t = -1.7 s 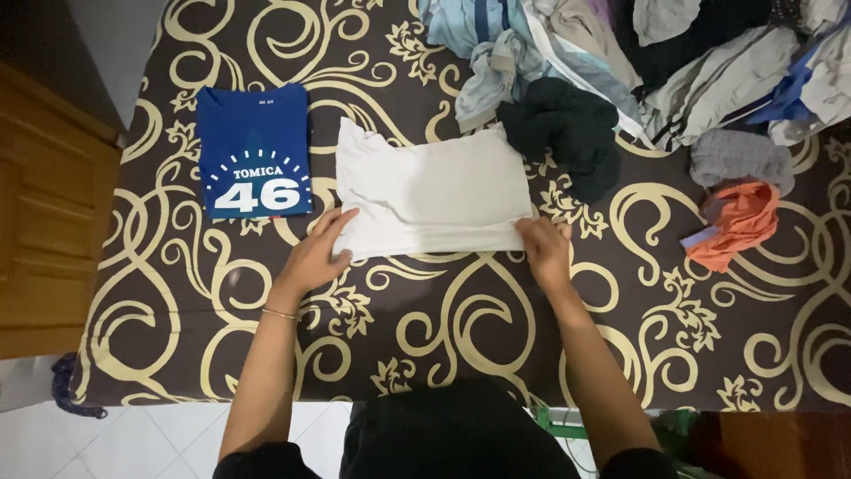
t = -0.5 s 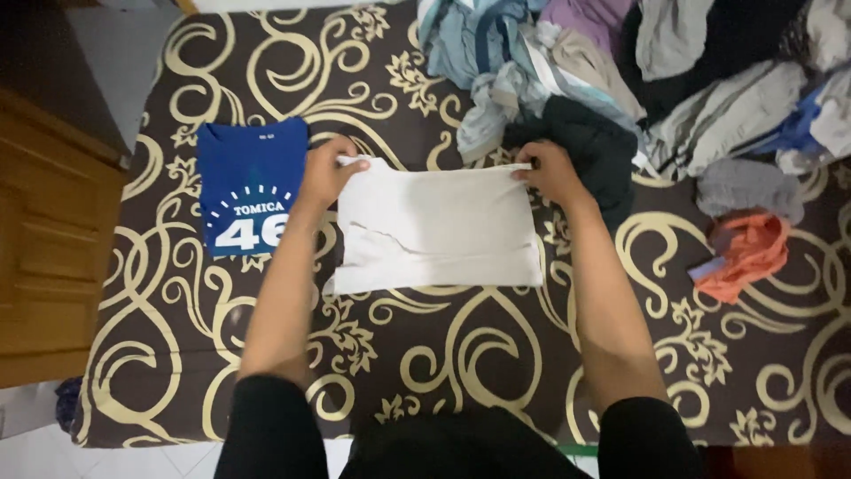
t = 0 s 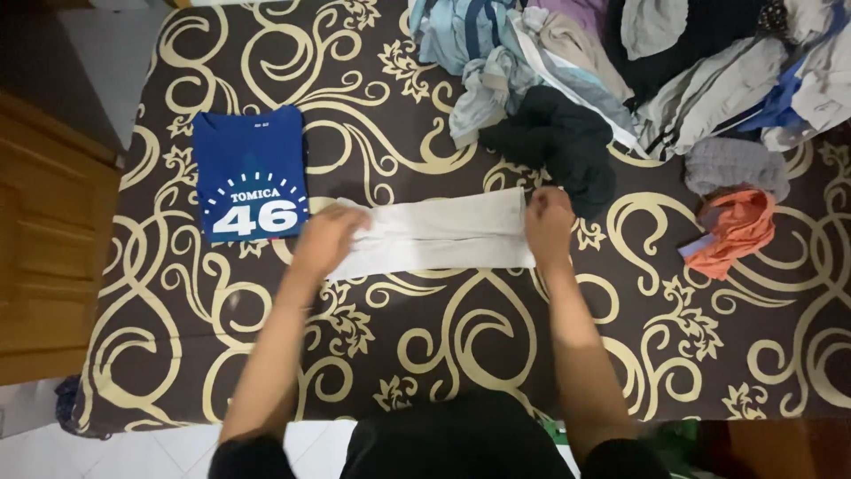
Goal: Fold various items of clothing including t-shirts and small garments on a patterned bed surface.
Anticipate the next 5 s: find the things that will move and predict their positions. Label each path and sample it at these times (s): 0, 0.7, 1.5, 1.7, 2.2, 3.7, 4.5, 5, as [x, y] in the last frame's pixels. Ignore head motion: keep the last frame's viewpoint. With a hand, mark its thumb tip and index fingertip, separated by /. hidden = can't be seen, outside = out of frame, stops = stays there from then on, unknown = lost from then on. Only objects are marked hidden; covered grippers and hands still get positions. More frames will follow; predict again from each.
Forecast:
white t-shirt with printed lettering: [432, 234] [403, 239] [340, 236] [328, 245] [266, 175] [256, 195] stops
small grey and white striped shorts: hidden hidden hidden hidden hidden [535, 41] [554, 40] [444, 237]
beige garment: [580, 51] [580, 51] [580, 51] [580, 51] [580, 51] [574, 97] [585, 109] [585, 109]
left hand: [349, 228]/[368, 222] [321, 185]/[377, 187] [315, 225]/[362, 243] [295, 217]/[323, 219] [247, 173]/[241, 174] [466, 253]/[470, 237] [470, 225]/[472, 215] [434, 212]/[408, 207]
right hand: [527, 208]/[530, 200] [415, 195]/[429, 172] [364, 263]/[351, 242] [335, 273]/[320, 262] [271, 233]/[242, 207] [589, 134]/[581, 152] [565, 33]/[571, 34] [481, 265]/[461, 251]

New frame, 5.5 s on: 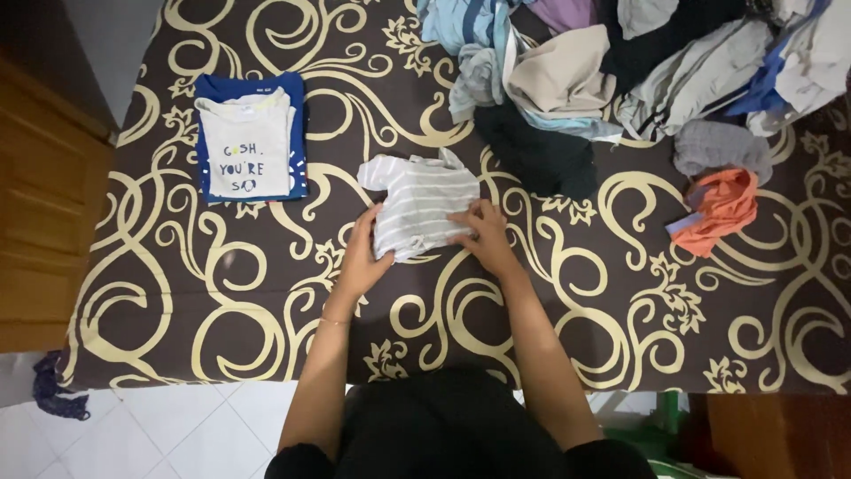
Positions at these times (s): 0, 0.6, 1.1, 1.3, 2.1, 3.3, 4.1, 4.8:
small grey and white striped shorts: [423, 204] [437, 132] [425, 186] [424, 210] [425, 210] [425, 194] stops
left hand: [394, 251]/[381, 203] [368, 104]/[378, 77] [384, 236]/[380, 218] [389, 261]/[380, 247] [461, 228]/[460, 189] [386, 151]/[361, 142] [419, 240]/[413, 228] [439, 200]/[403, 156]
right hand: [450, 242]/[449, 217] [522, 102]/[514, 87] [480, 230]/[474, 206] [476, 254]/[474, 234] [468, 155]/[472, 154] [486, 141]/[484, 130] [454, 152]/[454, 139] [443, 121]/[447, 109]

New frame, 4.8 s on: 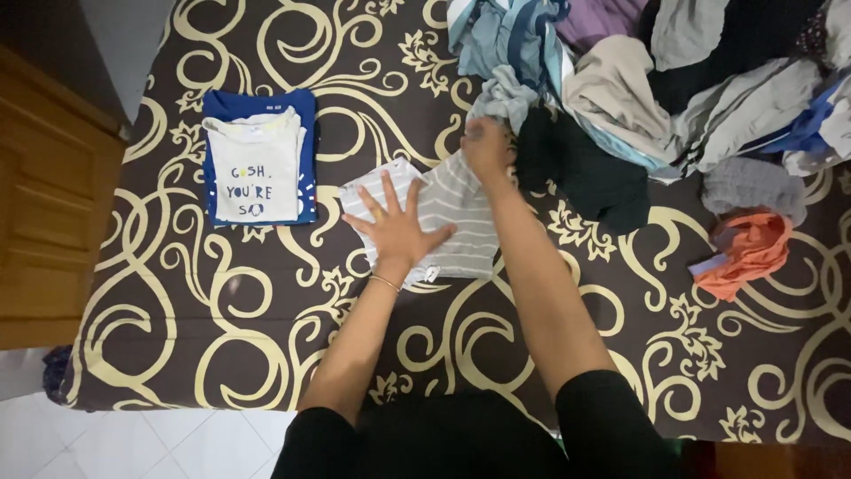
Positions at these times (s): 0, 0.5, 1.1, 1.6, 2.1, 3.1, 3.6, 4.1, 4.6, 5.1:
small grey and white striped shorts: [432, 224] [428, 226] [436, 222] [433, 222] [443, 199] [437, 251] [440, 182] [435, 239] [427, 220] [313, 242]
left hand: [453, 231]/[417, 182] [456, 224]/[448, 195] [420, 230]/[418, 204] [396, 282]/[403, 261] [383, 186]/[381, 156] [420, 183]/[426, 169] [406, 229]/[418, 218] [408, 284]/[424, 264] [408, 213]/[383, 211] [274, 225]/[246, 221]
right hand: [460, 141]/[465, 129] [470, 172]/[466, 163] [462, 234]/[456, 206] [481, 270]/[468, 251] [522, 153]/[511, 146] [466, 208]/[461, 170] [464, 230]/[450, 216] [453, 281]/[439, 250] [443, 209]/[475, 188] [341, 233]/[360, 220]

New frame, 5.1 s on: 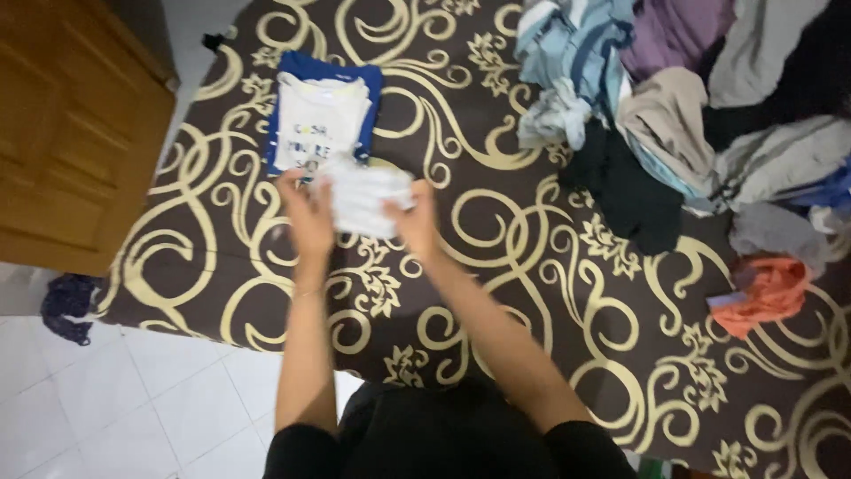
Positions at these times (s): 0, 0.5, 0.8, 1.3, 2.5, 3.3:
small grey and white striped shorts: [366, 200] [305, 232] [305, 236] [302, 250] stops
black shorts with white side stripes: [625, 190] [625, 190] [625, 190] [600, 222] [547, 245] [529, 121]
left hand: [327, 182]/[304, 173] [292, 227]/[282, 226] [333, 232]/[315, 217] [572, 226]/[571, 163] [521, 200]/[527, 176] [394, 38]/[415, 38]
right hand: [385, 202]/[404, 193] [335, 248]/[321, 234] [488, 200]/[491, 190] [595, 186]/[593, 181] [545, 218]/[556, 190] [652, 154]/[644, 127]

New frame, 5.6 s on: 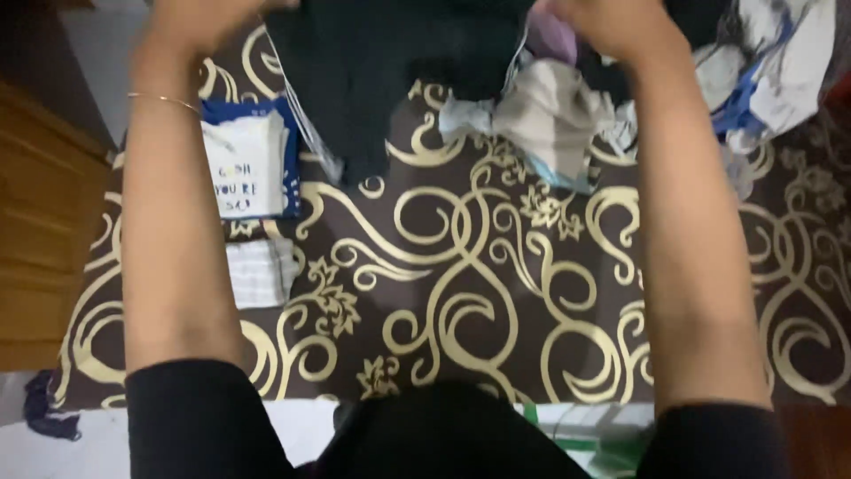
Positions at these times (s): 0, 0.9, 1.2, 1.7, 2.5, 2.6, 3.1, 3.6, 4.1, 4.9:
black shorts with white side stripes: [392, 60] [425, 86] [433, 188] [425, 202] [410, 238] [408, 235] [419, 64] [420, 160] [425, 207] [415, 177]
left hand: [290, 32]/[270, 18] [326, 148]/[332, 135] [337, 203]/[344, 190] [320, 97]/[310, 101] [416, 160]/[413, 139] [424, 161]/[412, 136] outside [399, 233]/[412, 217] [380, 232]/[392, 222] [367, 73]/[349, 29]
right hand: [539, 25]/[553, 12] [533, 166]/[530, 161] [536, 195]/[533, 176] [546, 120]/[543, 98] [467, 179]/[424, 159] [466, 172]/[423, 153] [478, 6]/outside [471, 237]/[469, 237] [478, 238]/[465, 227] [461, 65]/[464, 27]

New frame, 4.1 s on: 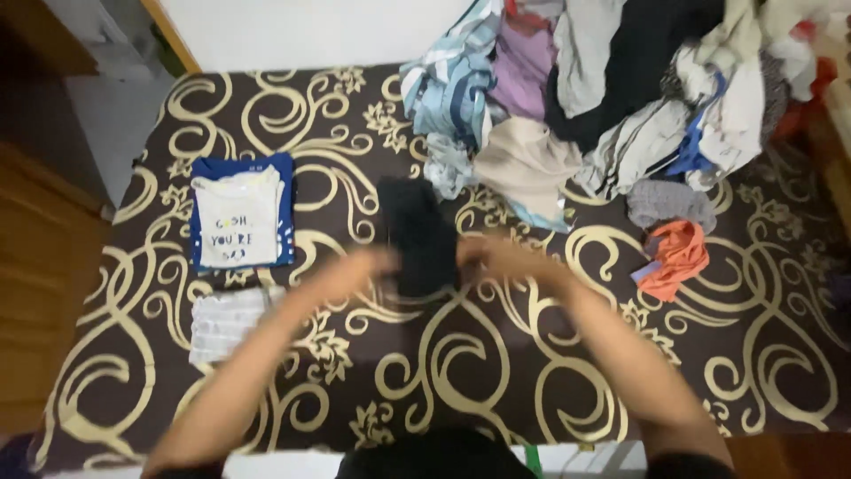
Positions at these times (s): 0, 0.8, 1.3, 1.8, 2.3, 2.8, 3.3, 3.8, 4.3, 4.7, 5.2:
small grey and white striped shorts: [229, 325] [229, 325] [229, 325] [229, 325] [229, 325] [229, 325] [229, 325] [229, 325] [231, 316] [233, 311] [337, 240]
black shorts with white side stripes: [420, 239] [411, 213] [421, 187] [426, 241] [420, 241] [418, 235] [419, 236] [408, 275] [261, 284] [95, 311] [255, 294]
left hand: [376, 266]/[388, 254] [362, 117]/[344, 76] [363, 225]/[373, 210] [389, 254]/[390, 237] [387, 248]/[373, 242] [426, 264]/[423, 229] [400, 243]/[382, 223] [380, 274]/[368, 256] [236, 323]/[221, 259] [145, 345]/[128, 272] [232, 331]/[218, 277]
right hand: [474, 269]/[461, 259] [453, 110]/[454, 73] [488, 219]/[470, 211] [467, 240]/[468, 235] [451, 239]/[467, 219] [430, 254]/[432, 226] [437, 245]/[467, 226] [423, 276]/[438, 236] [295, 308]/[292, 252] [267, 315]/[283, 288] [366, 238]/[385, 213]

